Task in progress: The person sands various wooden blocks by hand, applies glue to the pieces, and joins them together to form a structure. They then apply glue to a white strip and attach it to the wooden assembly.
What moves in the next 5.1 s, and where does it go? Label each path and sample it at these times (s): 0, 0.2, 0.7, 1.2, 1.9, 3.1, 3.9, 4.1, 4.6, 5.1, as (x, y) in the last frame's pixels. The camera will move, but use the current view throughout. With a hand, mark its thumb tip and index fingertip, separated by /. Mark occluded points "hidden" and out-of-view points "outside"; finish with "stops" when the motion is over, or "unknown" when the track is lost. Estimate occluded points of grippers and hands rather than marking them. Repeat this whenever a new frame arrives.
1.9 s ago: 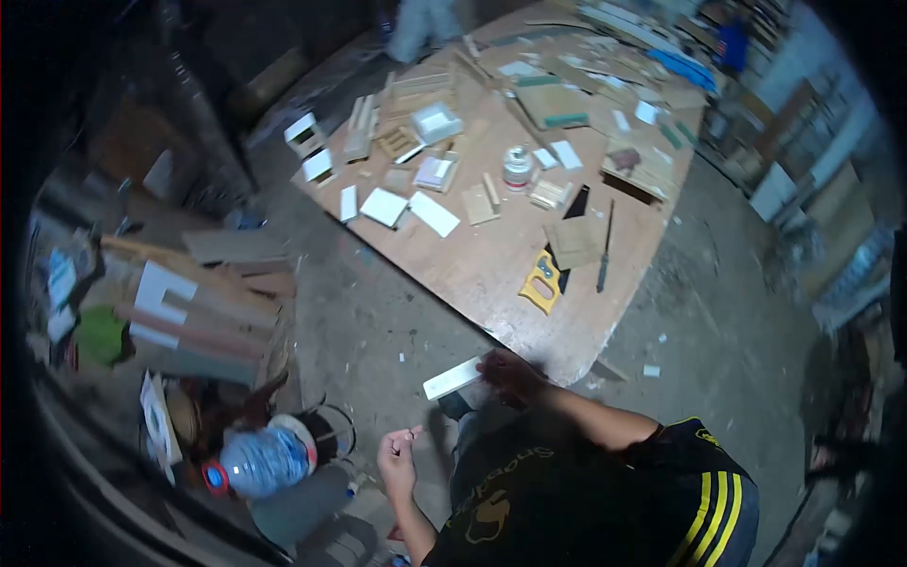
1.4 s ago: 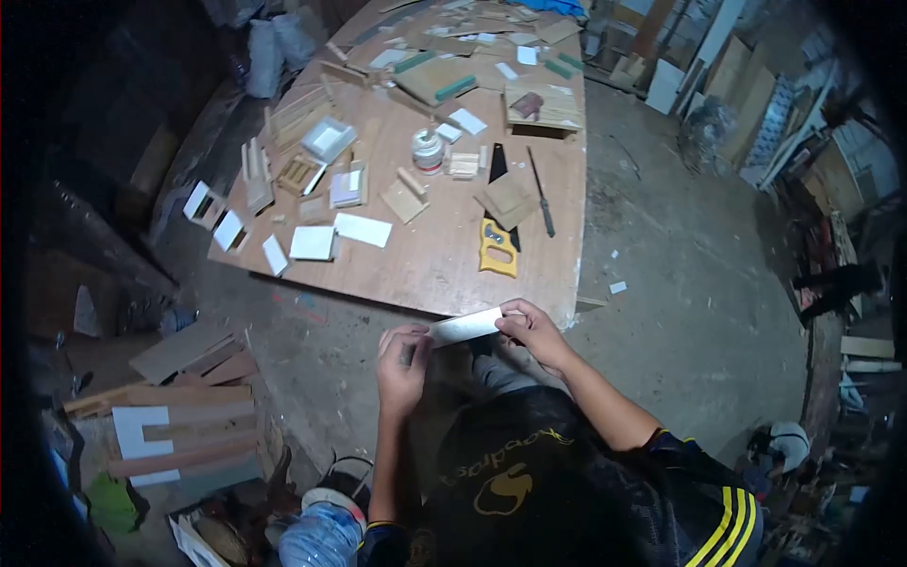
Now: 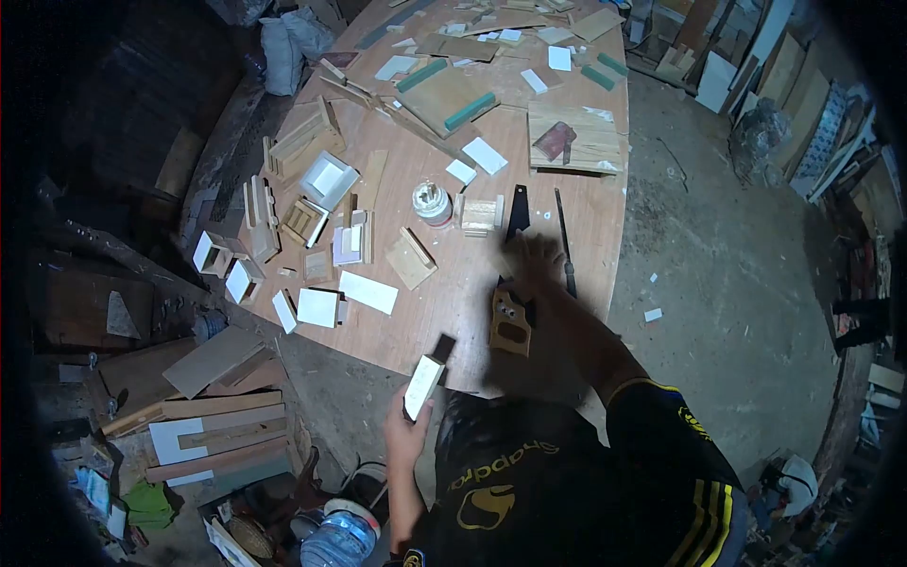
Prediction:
white-faced wooden block: (422, 386) (414, 387) (391, 401) (389, 402) (447, 380) (525, 400) (572, 388) (566, 388) (562, 376) (582, 398)
tan sandpaper sheet: (529, 257) (517, 259) (472, 281) (436, 321) stops
left hand: (429, 402)/(411, 385) (423, 402)/(404, 386) (399, 415)/(383, 400) (390, 419)/(374, 400) (431, 388)/(435, 363) (485, 378)/(485, 373) (530, 382)/(528, 383) (534, 379)/(536, 381) (527, 362)/(534, 358) (542, 387)/(559, 374)
right hand: (504, 286)/(522, 230) (503, 285)/(521, 231) (474, 313)/(473, 263) (415, 342)/(410, 304) (483, 379)/(478, 364) (537, 419)/(541, 412) (581, 395)/(582, 389) (574, 393)/(575, 390) (550, 379)/(559, 372) (564, 393)/(578, 385)

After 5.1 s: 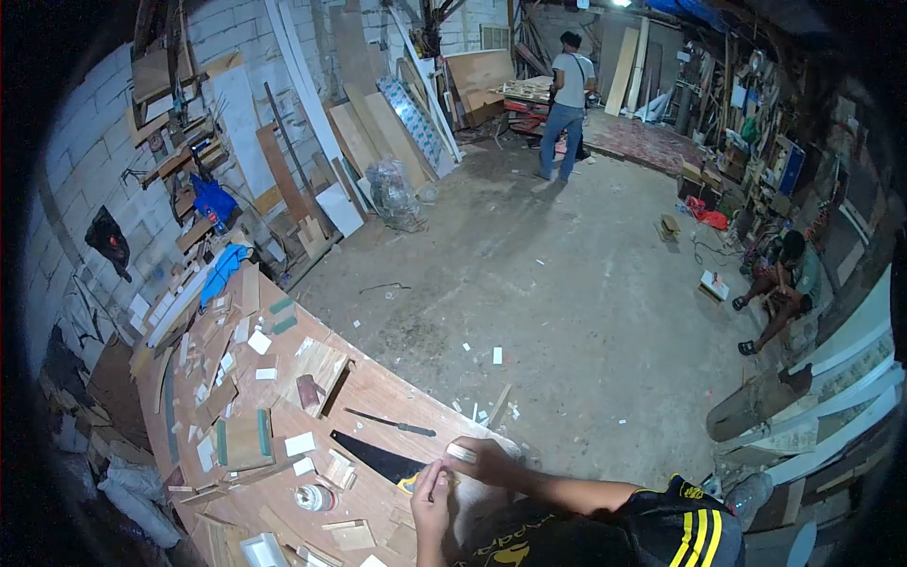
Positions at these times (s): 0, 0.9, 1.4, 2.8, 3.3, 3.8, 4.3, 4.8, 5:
white-faced wooden block: (461, 454) (459, 455) (461, 455) (444, 441) (478, 399) (469, 415) (472, 403) (469, 413) (472, 401)
left hand: (441, 480)/(439, 465) (453, 484)/(442, 461) (458, 484)/(448, 461) (404, 498)/(410, 455) (392, 495)/(395, 461) (449, 457)/(431, 426) (480, 443)/(450, 416) (490, 444)/(452, 425) (477, 449)/(444, 431)
right hand: (448, 466)/(450, 454) (450, 468)/(450, 453) (454, 467)/(457, 456) (426, 467)/(422, 448) (456, 419)/(451, 411) (446, 428)/(443, 416) (461, 419)/(456, 405) (463, 424)/(455, 414) (463, 416)/(454, 408)

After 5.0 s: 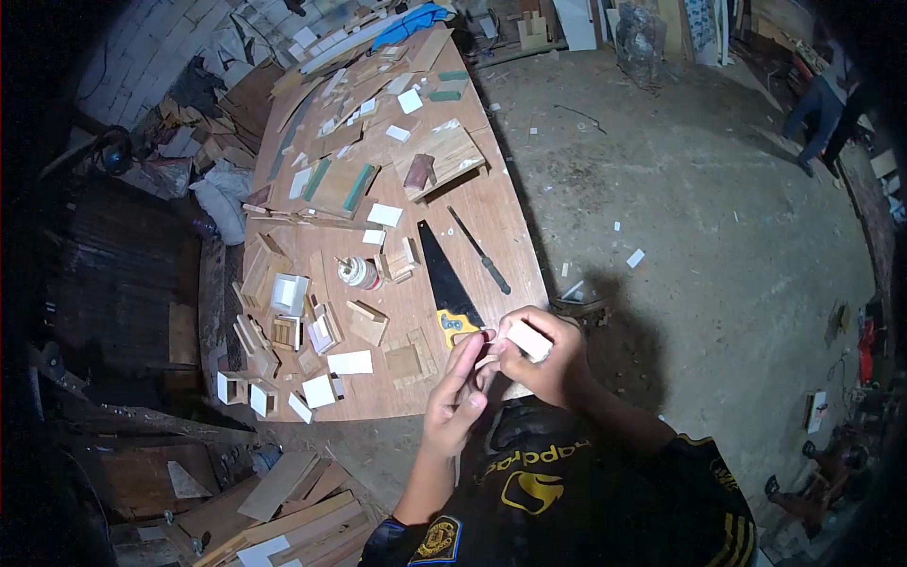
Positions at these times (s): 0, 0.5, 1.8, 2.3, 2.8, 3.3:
white-faced wooden block: (529, 340) (528, 343) (401, 339) (446, 341) (413, 361) (394, 362)
left hand: (479, 396)/(477, 337) (506, 391)/(492, 337) (400, 380)/(384, 336) (433, 372)/(424, 345) (421, 374)/(410, 364) (401, 376)/(388, 366)
right hand: (503, 347)/(504, 329) (505, 346)/(508, 333) (387, 344)/(389, 331) (435, 347)/(437, 347) (444, 327)/(451, 313) (485, 292)/(492, 268)

